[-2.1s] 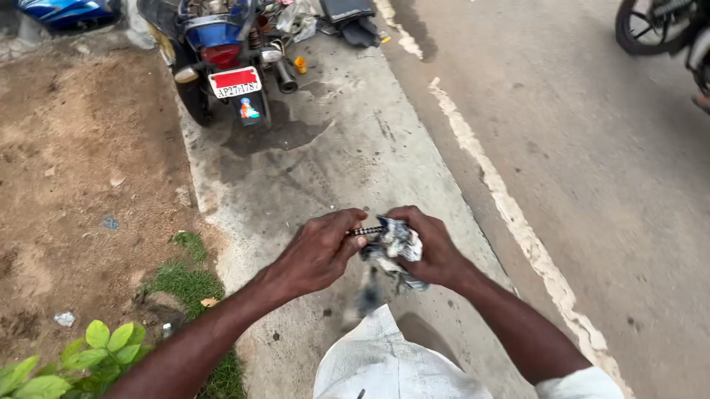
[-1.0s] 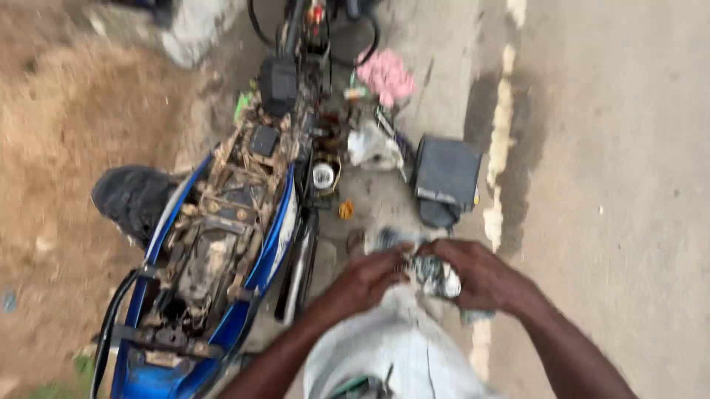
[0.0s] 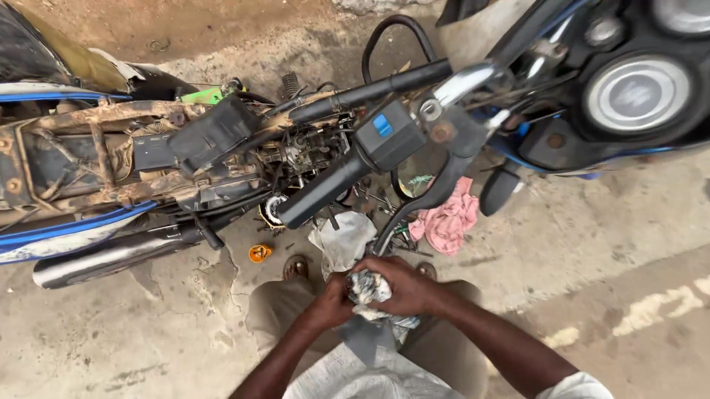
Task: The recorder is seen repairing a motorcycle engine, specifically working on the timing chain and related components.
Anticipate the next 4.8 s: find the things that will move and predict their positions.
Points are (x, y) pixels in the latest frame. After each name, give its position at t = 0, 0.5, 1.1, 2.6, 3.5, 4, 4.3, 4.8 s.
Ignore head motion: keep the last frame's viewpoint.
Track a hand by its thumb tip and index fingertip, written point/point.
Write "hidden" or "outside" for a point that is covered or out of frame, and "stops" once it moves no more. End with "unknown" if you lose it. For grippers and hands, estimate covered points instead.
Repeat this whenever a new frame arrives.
metal timing chain: (300, 268) (351, 225) (359, 258) (389, 237) (376, 243) (366, 248) (374, 232) (344, 248)
blue and white checked rag: (371, 295) (405, 238) (410, 263) (384, 257) (390, 263) stops
left hand: (368, 302)/(366, 288) (332, 235)/(339, 224) (326, 277)/(332, 281) (352, 179)/(355, 178) (385, 245)/(396, 233) (363, 247)/(365, 238) (334, 243)/(334, 232) (347, 253)/(350, 244)
right hand: (367, 307)/(354, 272) (400, 237)/(399, 217) (420, 250)/(424, 242) (395, 236)/(395, 236) (422, 199)/(422, 197) (357, 251)/(357, 242) (381, 229)/(381, 220) (352, 240)/(354, 229)

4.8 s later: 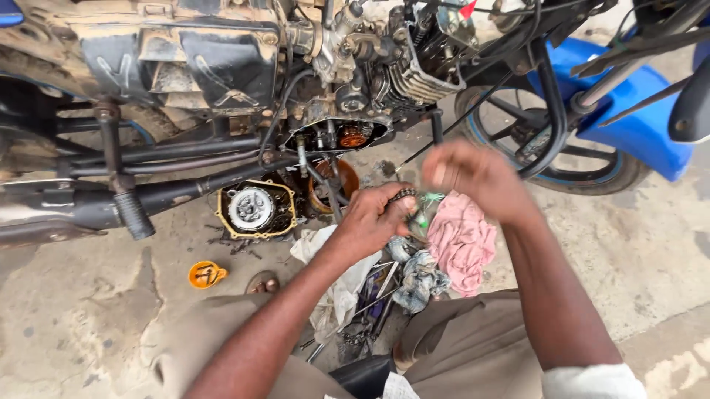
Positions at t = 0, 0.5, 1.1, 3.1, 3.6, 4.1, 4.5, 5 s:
metal timing chain: (405, 196) (392, 197) (396, 198) (398, 225) (399, 240) (406, 242) (376, 259) (374, 257)
left hand: (413, 203)/(414, 192) (398, 201)/(399, 191) (399, 202)/(403, 186) (387, 235)/(391, 230) (403, 248)/(401, 245) (394, 255)/(403, 249) (355, 273)/(367, 261) (353, 274)/(361, 263)
right hand: (432, 172)/(431, 158) (446, 62)/(450, 72) (450, 54)/(456, 67) unknown

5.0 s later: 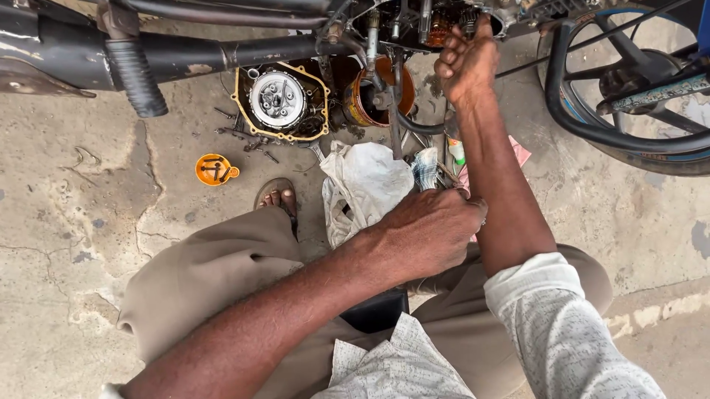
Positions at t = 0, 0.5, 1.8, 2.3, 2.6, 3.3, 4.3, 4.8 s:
metal timing chain: (483, 218) (470, 195) (448, 189) (464, 125) (465, 94) hidden hidden hidden
left hand: (449, 232)/(461, 220) (437, 197)/(453, 177) (436, 198)/(443, 181) (473, 131)/(481, 133) (462, 107)/(478, 102) outside outside outside
right hand: (490, 18)/(457, 31) (474, 37)/(460, 50) (443, 19)/(434, 24) (425, 28)/(424, 30) (423, 34)/(423, 30) (455, 36)/(449, 24) (427, 31)/(425, 31) (424, 30)/(421, 28)

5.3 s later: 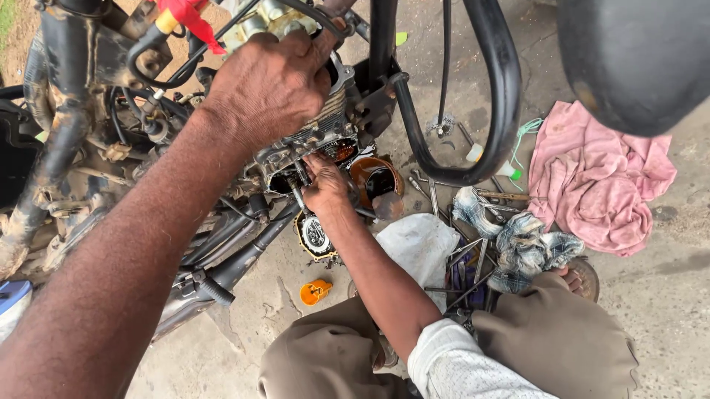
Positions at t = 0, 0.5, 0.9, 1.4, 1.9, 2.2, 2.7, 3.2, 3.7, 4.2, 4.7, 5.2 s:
metal timing chain: hidden hidden hidden hidden (310, 173) (299, 165) hidden hidden hidden (270, 171) (284, 147) (296, 148)
left hand: (303, 78)/(299, 78) (306, 79)/(304, 78) (305, 86)/(305, 85) (270, 72)/(294, 76) (316, 171)/(308, 73) (301, 155)/(296, 67) (277, 114)/(287, 97) (257, 109)/(277, 102) (263, 100)/(270, 92) (268, 113)/(287, 94) (291, 128)/(295, 97) (289, 130)/(295, 94)

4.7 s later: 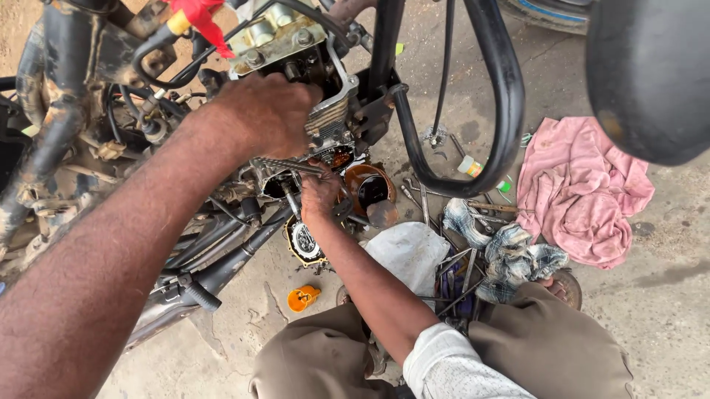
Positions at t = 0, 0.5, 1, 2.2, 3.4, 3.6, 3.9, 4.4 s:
metal timing chain: (288, 165) (299, 166) (297, 170) (298, 179) (298, 179) (295, 180) (290, 178) (279, 178)
left hand: (296, 147)/(300, 116) (294, 148)/(300, 112) (299, 157)/(305, 110) (293, 142)/(304, 105) (287, 108)/(297, 97) (288, 110)/(303, 94) (288, 108)/(305, 94) (272, 110)/(296, 96)
right hand: (303, 171)/(304, 167) (296, 165)/(297, 166) (299, 172)/(303, 165) (315, 163)/(315, 163) (319, 162)/(309, 161) (318, 162)/(313, 162) (311, 160)/(310, 159) (309, 158)/(309, 159)

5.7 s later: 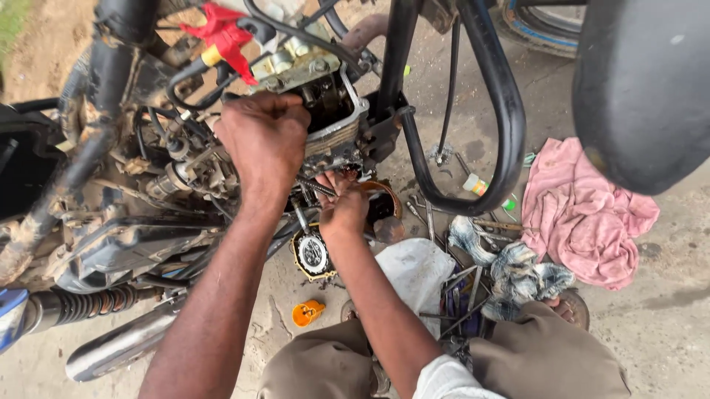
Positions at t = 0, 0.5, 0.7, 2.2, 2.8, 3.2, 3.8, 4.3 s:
metal timing chain: (315, 186) (309, 181) (306, 184) (311, 193) (312, 197) (317, 194) (316, 197) (326, 196)
left hand: (292, 110)/(295, 94) (289, 113)/(289, 99) (279, 117)/(281, 100) (285, 111)/(281, 104) (289, 111)/(283, 108) (297, 107)/(293, 102) stops
right hand: (340, 176)/(334, 166) (324, 166)/(325, 165) (323, 165)/(328, 165) (329, 170)/(328, 160) (330, 178)/(338, 158) (329, 166)/(336, 159) stops

